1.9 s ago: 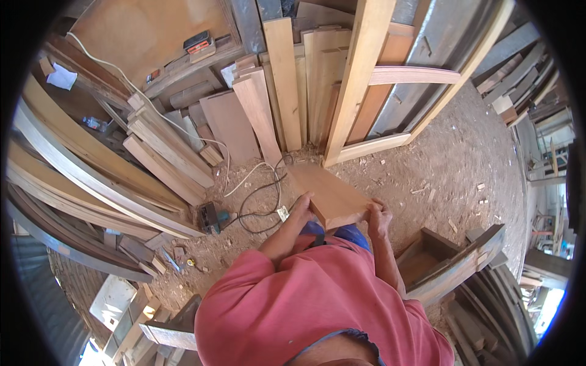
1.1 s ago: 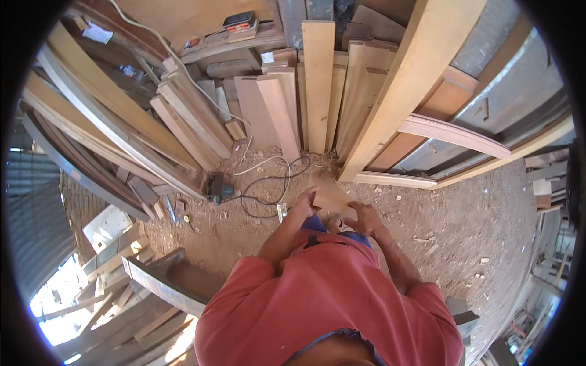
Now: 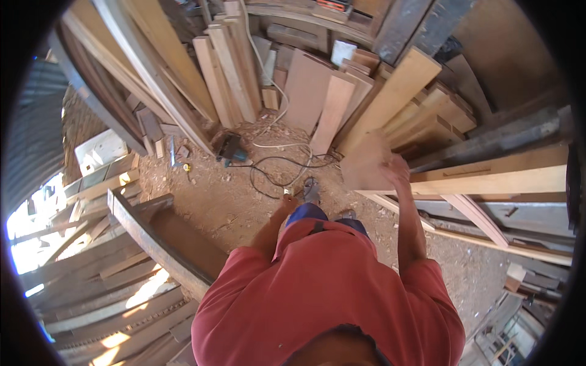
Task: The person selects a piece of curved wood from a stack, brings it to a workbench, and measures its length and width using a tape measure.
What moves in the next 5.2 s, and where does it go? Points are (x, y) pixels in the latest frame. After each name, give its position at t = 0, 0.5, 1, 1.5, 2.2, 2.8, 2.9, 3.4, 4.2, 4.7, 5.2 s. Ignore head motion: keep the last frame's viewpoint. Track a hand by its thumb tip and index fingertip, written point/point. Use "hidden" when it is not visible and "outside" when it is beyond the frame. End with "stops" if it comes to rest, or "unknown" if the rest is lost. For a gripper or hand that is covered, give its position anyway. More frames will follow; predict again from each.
short reddish-brown board: (365, 165) (351, 155) (365, 138) (374, 136) stops
left hand: (298, 198)/(295, 204) (289, 202)/(287, 206) (281, 194)/(277, 199) (280, 195)/(278, 200) (296, 240)/(296, 241) (277, 264)/(276, 264) (271, 268)/(272, 268) (229, 269)/(219, 267) (218, 266)/(215, 268) (205, 247)/(206, 246) (184, 190)/(188, 190)
right hand: (384, 164)/(386, 160) (361, 164)/(365, 156) (387, 121)/(388, 110) (348, 168)/(351, 167) (371, 209)/(373, 212) (359, 236)/(361, 236) (353, 229)/(355, 229) (270, 222)/(269, 222) (256, 213)/(261, 208) (215, 178)/(220, 176) (257, 181)/(263, 184)

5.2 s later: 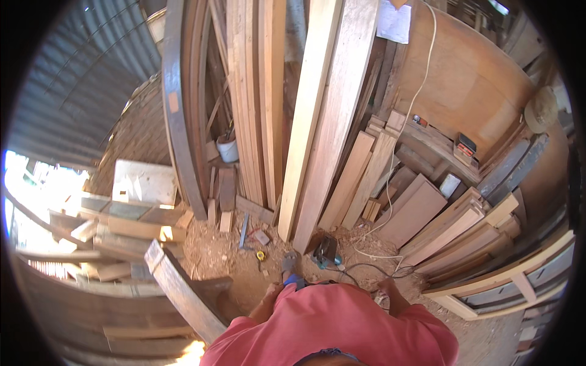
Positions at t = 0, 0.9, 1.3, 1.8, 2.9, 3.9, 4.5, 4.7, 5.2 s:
long pale whitish plank: (339, 119) (339, 119) (362, 87) (353, 91) (215, 117) (319, 102) (405, 97) (399, 93) (334, 86)
left hand: (282, 286)/(283, 286) (303, 196)/(298, 190) (342, 113)/(333, 106) (331, 97)/(336, 103) (227, 145)/(248, 145) (264, 181)/(289, 181) (315, 225)/(309, 180) (329, 218)/(319, 180) (298, 185)/(309, 171)
right hand: (375, 288)/(379, 290) (349, 292)/(353, 289) (338, 288)/(340, 288) (328, 313)/(332, 313) (352, 288)/(354, 288) (259, 184)/(270, 174) (316, 186)/(333, 180) (313, 184)/(331, 176) (320, 159)/(338, 145)

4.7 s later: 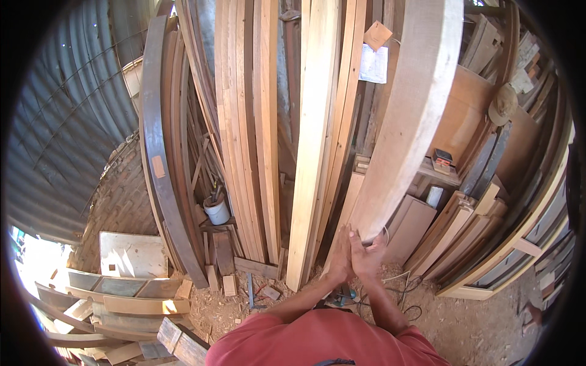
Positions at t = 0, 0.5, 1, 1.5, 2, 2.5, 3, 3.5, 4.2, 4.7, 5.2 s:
long pale whitish plank: (405, 137) (342, 138) (337, 123) (346, 123) (369, 137) (379, 126) (364, 154) (343, 161) (352, 147) stops
long yellowish plank: (312, 137) (312, 137) (312, 137) (312, 137) (312, 137) (312, 137) (312, 137) (312, 137) (293, 113) (296, 93) (289, 70)
left hand: (364, 259)/(349, 228) (329, 238)/(334, 222) (324, 222)/(318, 216) (327, 221)/(322, 214) (328, 235)/(327, 227) (310, 287)/(309, 285) (284, 326)/(281, 327) (290, 294)/(289, 294) (315, 190)/(296, 169) (323, 165)/(301, 142) (300, 188)/(292, 157)
right hand: (356, 234)/(368, 222) (354, 210)/(364, 194) (336, 186)/(338, 181) (342, 182)/(343, 178) (359, 192)/(357, 190) (364, 179)/(365, 178) (356, 173)/(360, 175) (342, 162)/(346, 164) (349, 122)/(365, 128) (349, 123)/(366, 127) (349, 123)/(363, 131)

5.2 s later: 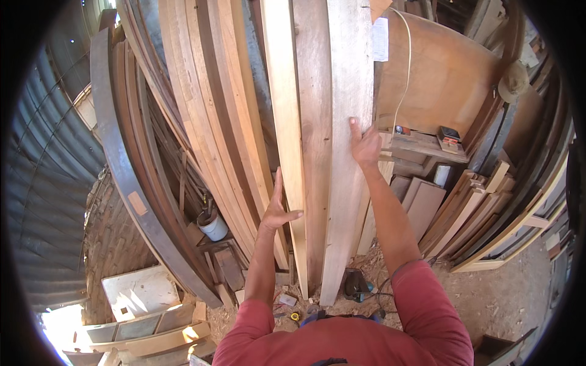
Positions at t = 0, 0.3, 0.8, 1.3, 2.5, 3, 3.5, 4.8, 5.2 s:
long pale whitish plank: (350, 137) (347, 154) (343, 162) (341, 122) (343, 118) (349, 128) (349, 152) (439, 162) (458, 173)
long yellowish plank: (288, 133) (230, 161) (203, 203) (190, 175) (200, 154) (209, 160) (228, 176) (213, 151) (242, 129)
left hand: (302, 215)/(284, 173) (272, 254)/(265, 220) (236, 242)/(229, 224) (234, 235)/(230, 220) (242, 213)/(231, 206) (241, 211)/(233, 205) (234, 208)/(235, 202) (241, 222)/(237, 212) (248, 190)/(253, 193)
right hand: (351, 121)/(367, 126) (350, 119)/(369, 121) (347, 117)/(367, 120) (349, 118)/(367, 120) (349, 118)/(366, 122) (350, 118)/(367, 122) (351, 118)/(367, 126) (431, 189)/(429, 183) (436, 223)/(438, 205)

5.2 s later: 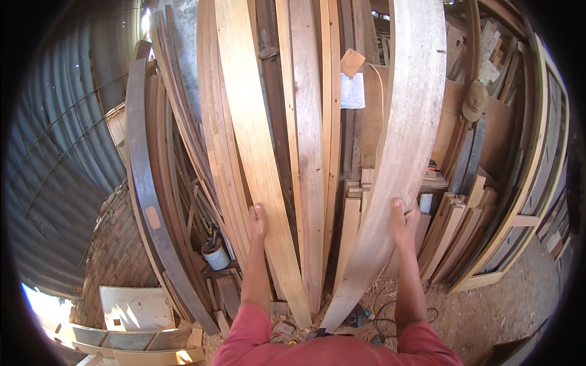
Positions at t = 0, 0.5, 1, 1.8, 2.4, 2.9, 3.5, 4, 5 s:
long pale whitish plank: (405, 165) (415, 183) (416, 198) (459, 203) (442, 223) (430, 207) (305, 181) (234, 313) (234, 313)
long yellowish plank: (255, 156) (263, 166) (270, 178) stops
long pinkish knotty plank: (310, 151) (310, 151) (310, 151) (313, 168) (321, 188) (327, 184) (311, 177) (293, 169) (306, 203)
left hand: (256, 206)/(259, 212) (260, 196)/(259, 196) (300, 209)/(285, 194) (318, 165)/(287, 158) (323, 178)/(293, 165) (334, 211)/(297, 190) (318, 241)/(287, 213) (310, 251)/(279, 216) (301, 254)/(294, 234)
right hand: (395, 200)/(397, 193) (412, 213)/(415, 207) (431, 221)/(428, 221) (461, 243)/(455, 242) (465, 247)/(461, 243) (425, 256)/(435, 242) (348, 292)/(348, 265) (347, 276)/(341, 238) (305, 214)/(305, 177)

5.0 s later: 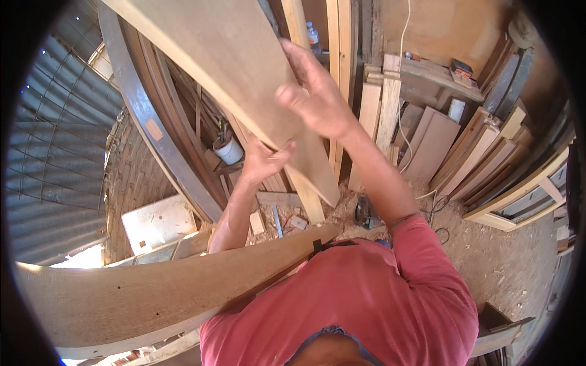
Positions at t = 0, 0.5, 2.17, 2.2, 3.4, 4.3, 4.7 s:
long pale whitish plank: (156, 297) (156, 297) (250, 60) (250, 61) (188, 84) (299, 90) (386, 82)
long pinkish knotty plank: (243, 82) (222, 54) (323, 31) (322, 32) (318, 56) (314, 73) (311, 88)
left hand: (292, 147)/(284, 122) (281, 128)/(269, 111) (275, 102)/(258, 92) (275, 102)/(258, 92) (259, 148)/(243, 139) (312, 161)/(305, 149) (352, 148)/(345, 135)
right hand: (274, 98)/(284, 50) (288, 118)/(285, 106) (324, 57)/(338, 50) (323, 57)/(339, 50) (331, 69)/(334, 65) (315, 89)/(312, 85) (406, 75)/(401, 87)

